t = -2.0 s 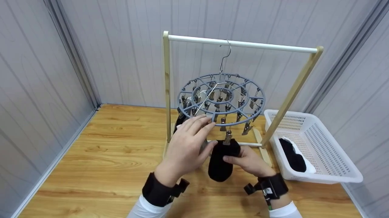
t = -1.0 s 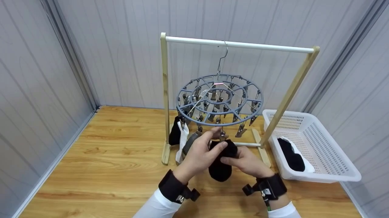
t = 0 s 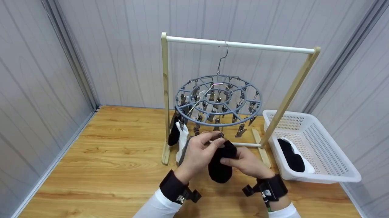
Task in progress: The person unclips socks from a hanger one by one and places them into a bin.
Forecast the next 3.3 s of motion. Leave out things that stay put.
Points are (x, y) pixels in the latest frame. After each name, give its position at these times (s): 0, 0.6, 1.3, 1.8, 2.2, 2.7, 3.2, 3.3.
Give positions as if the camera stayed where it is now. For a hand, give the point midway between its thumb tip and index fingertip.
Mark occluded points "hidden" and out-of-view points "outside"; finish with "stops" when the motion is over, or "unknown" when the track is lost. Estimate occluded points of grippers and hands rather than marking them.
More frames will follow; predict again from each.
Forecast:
black sock: (221, 162) (223, 162) (236, 157) (251, 150) (257, 143) (259, 141) (261, 140) (262, 140)
left hand: (222, 136) (222, 135) (221, 135) (221, 135) (222, 133) (220, 133) (209, 123) (207, 122)
right hand: (217, 158) (219, 158) (234, 155) (247, 147) (253, 140) (255, 140) (258, 140) (260, 139)

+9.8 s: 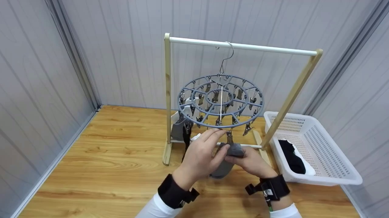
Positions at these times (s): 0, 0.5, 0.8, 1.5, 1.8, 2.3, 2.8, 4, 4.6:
gray sock: (226, 163) (222, 164) (221, 165) (220, 165) (220, 165) (222, 165) (224, 165) (247, 157) (258, 152)
right hand: (221, 153) (217, 155) (216, 156) (216, 155) (217, 156) (218, 157) (220, 157) (244, 150) (256, 146)

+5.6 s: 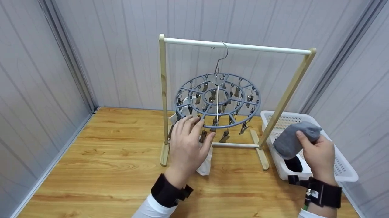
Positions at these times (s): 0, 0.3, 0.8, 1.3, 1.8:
gray sock: (294, 139) (301, 145) (291, 152) (288, 157) (288, 157)
right hand: (297, 133) (306, 139) (289, 144) (304, 139) (299, 134)

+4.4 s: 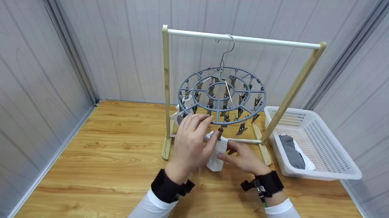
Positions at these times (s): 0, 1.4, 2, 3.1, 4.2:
white sock: (216, 153) (223, 158) (222, 159) (223, 160) (228, 161)
left hand: (213, 123) (221, 132) (223, 134) (222, 134) (219, 132)

